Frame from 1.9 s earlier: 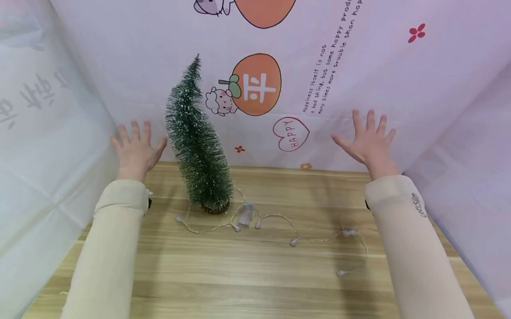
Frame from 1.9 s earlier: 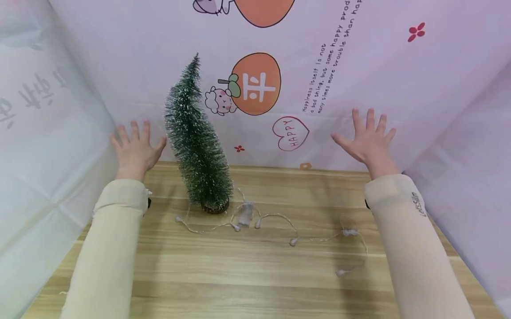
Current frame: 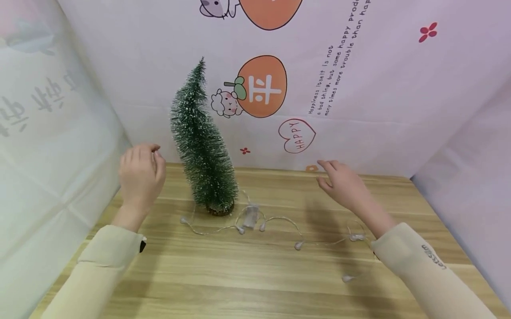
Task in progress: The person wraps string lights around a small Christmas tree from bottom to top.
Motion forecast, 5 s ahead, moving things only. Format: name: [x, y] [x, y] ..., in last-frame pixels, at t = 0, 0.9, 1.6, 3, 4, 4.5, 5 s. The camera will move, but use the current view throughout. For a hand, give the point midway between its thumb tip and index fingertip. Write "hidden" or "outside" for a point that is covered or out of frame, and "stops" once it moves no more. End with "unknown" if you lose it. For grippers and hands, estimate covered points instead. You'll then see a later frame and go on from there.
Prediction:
white string lights with battery box: [275, 218] [275, 218] [281, 217] [284, 226] [285, 230] [284, 217] [288, 202]
left hand: [161, 150] [270, 218] [278, 229] [278, 224] [275, 230] [273, 215] [277, 203]
right hand: [324, 169] [306, 212] [300, 235] [302, 235] [304, 228] [311, 212] [326, 195]

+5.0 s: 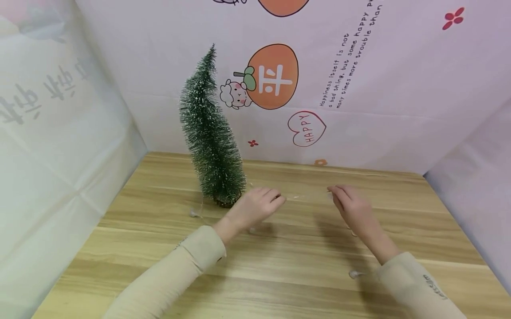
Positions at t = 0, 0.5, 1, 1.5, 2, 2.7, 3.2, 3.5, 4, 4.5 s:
white string lights with battery box: [297, 197] [303, 179] [308, 169] [315, 166] [319, 153] [322, 141] [327, 136] [325, 133] [325, 140] [325, 145]
left hand: [285, 197] [290, 180] [291, 169] [289, 166] [285, 153] [282, 142] [277, 138] [271, 136] [266, 144] [275, 146]
right hand: [336, 190] [350, 174] [373, 159] [394, 154] [433, 147] [489, 127] [506, 115] [507, 106] [507, 102] [503, 86]

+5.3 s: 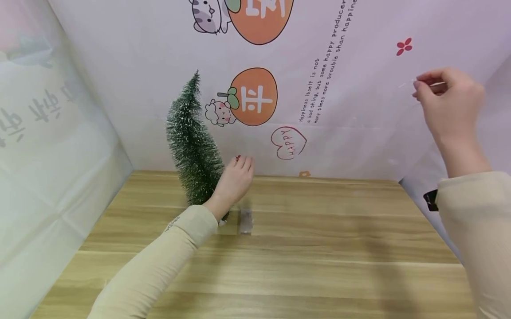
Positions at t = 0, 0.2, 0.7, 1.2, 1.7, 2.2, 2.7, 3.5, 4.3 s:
white string lights with battery box: [299, 152] [300, 155] [294, 165] [295, 144] [292, 124] [301, 133] [302, 133] [298, 68] [288, 58]
left hand: [257, 165] [258, 170] [266, 178] [282, 133] [301, 90] [312, 107] [313, 113] [282, 83] [260, 67]
right hand: [422, 77] [409, 68] [379, 55] [361, 45] [346, 38] [342, 39] [348, 26] [371, 36] [370, 43]

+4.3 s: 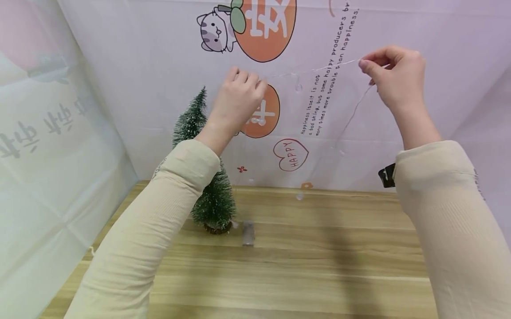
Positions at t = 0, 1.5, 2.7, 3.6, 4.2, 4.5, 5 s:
white string lights with battery box: [289, 74] [284, 136] [280, 156] [276, 131] [280, 108] [280, 115] [280, 104]
left hand: [263, 83] [251, 140] [250, 148] [246, 120] [255, 109] [254, 108] [254, 89]
right hand: [366, 61] [396, 90] [364, 108] [352, 102] [353, 97] [353, 94] [361, 88]

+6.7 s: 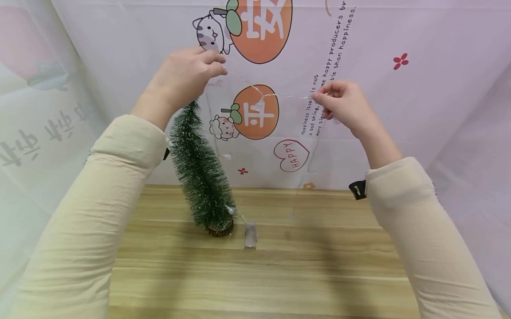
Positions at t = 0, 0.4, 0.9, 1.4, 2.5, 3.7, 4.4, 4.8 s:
white string lights with battery box: [248, 83] [246, 74] [232, 73] [224, 87] [228, 57] [220, 56] [218, 72] [210, 63]
left hand: [221, 69] [223, 66] [206, 63] [191, 68] [207, 54] [195, 56] [199, 66] [191, 62]
right hand: [319, 97] [312, 95] [296, 94] [285, 89] [305, 62] [276, 52] [270, 57] [260, 50]

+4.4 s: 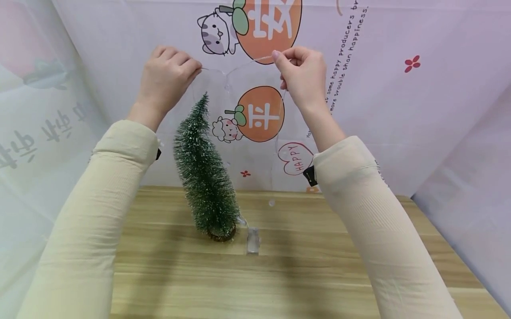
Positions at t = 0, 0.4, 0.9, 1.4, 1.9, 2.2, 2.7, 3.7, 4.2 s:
white string lights with battery box: [224, 73] [216, 63] [200, 59] [196, 65] [188, 71] [182, 87] [175, 106] [169, 152] [179, 169]
left hand: [204, 65] [196, 61] [185, 60] [183, 63] [182, 67] [177, 74] [173, 89] [160, 129] [158, 153]
right hand: [279, 57] [269, 50] [244, 51] [236, 61] [210, 81] [199, 99] [189, 122] [196, 175] [219, 186]

